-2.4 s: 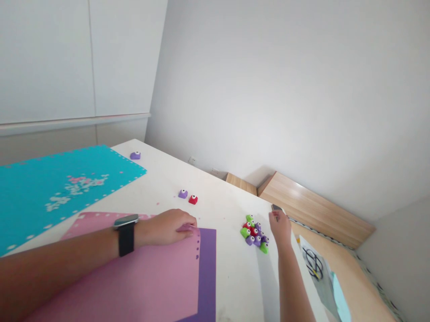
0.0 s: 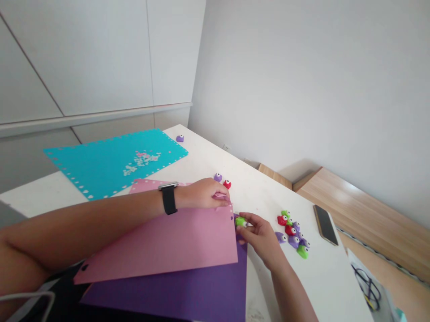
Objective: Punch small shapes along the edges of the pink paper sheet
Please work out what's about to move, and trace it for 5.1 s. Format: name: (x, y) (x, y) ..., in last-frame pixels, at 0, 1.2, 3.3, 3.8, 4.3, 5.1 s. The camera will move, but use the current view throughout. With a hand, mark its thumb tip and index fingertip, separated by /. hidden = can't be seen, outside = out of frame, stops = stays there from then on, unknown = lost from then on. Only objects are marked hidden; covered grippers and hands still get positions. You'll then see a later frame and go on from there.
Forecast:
pink paper sheet: (168, 235) (167, 237) hidden hidden (193, 238) (192, 227)
green craft punch: (241, 223) (238, 227) (237, 233) (246, 231) (257, 231) (249, 236)
right hand: (237, 227)/(237, 216) (233, 232)/(234, 221) (230, 244)/(232, 228) (240, 243)/(237, 229) (251, 242)/(249, 227) (242, 244)/(242, 237)

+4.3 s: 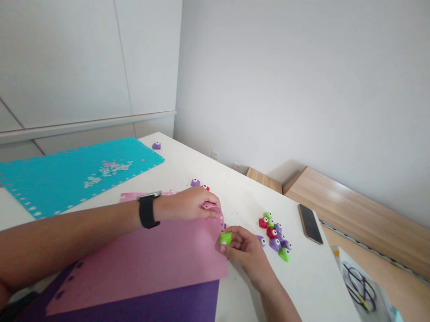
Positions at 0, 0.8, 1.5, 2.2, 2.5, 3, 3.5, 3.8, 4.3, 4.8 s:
pink paper sheet: (153, 252) (154, 240) (153, 240) (153, 241) (152, 238) (143, 245) (138, 250) (134, 248) stops
green craft punch: (226, 239) (211, 243) (208, 242) (209, 239) (208, 235) (222, 226) (207, 194) (202, 193) stops
left hand: (220, 217)/(216, 214) (218, 219)/(219, 218) (217, 219)/(219, 217) (217, 219)/(218, 217) (216, 216)/(217, 214) (209, 223)/(209, 222) (198, 229)/(197, 228) (198, 223)/(196, 226) (198, 222)/(195, 225) (203, 229)/(196, 225)
right hand: (221, 251)/(223, 235) (212, 254)/(215, 246) (211, 253)/(213, 241) (213, 247)/(214, 244) (214, 245)/(216, 235) (231, 231)/(234, 219) (213, 197)/(214, 189) (234, 197)/(234, 190) (270, 252)/(256, 238) (250, 242)/(251, 233)

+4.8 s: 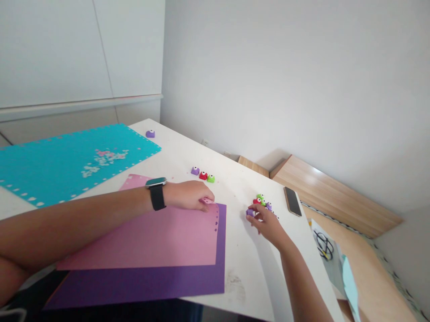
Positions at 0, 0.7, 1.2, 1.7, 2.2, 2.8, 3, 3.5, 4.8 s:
pink paper sheet: (148, 229) (159, 221) (162, 225) (161, 225) (161, 225) (161, 224) (161, 223) (157, 222) (160, 228)
purple craft punch: (251, 213) (232, 207) (230, 212) (229, 212) (229, 212) (229, 211) (230, 211) (225, 213) (223, 214)
left hand: (209, 209)/(202, 206) (210, 192)/(201, 191) (211, 191)/(201, 190) (211, 191)/(201, 190) (211, 192)/(202, 191) (211, 192)/(203, 191) (210, 192)/(204, 192) (210, 194)/(202, 193) (213, 192)/(212, 194)
right hand: (248, 217)/(248, 210) (231, 211)/(229, 201) (228, 218)/(230, 206) (227, 217)/(229, 207) (227, 217)/(228, 207) (227, 216)/(227, 206) (227, 217)/(227, 207) (225, 218)/(222, 208) (223, 221)/(222, 211)

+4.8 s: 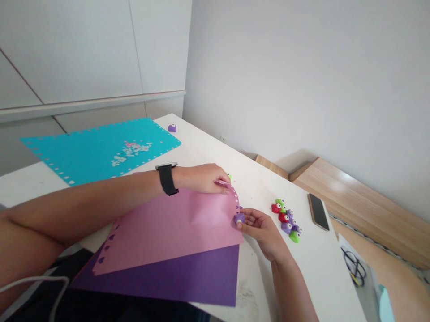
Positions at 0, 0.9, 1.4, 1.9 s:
pink paper sheet: (175, 224) (172, 219) (175, 220) (159, 229)
purple craft punch: (239, 218) (239, 213) (243, 213) (251, 196)
left hand: (229, 192)/(228, 194) (230, 190)/(228, 191) (229, 189)/(227, 191) (221, 204)/(218, 202)
right hand: (239, 225)/(238, 213) (237, 216)/(235, 213) (246, 213)/(243, 202) (249, 198)/(250, 195)

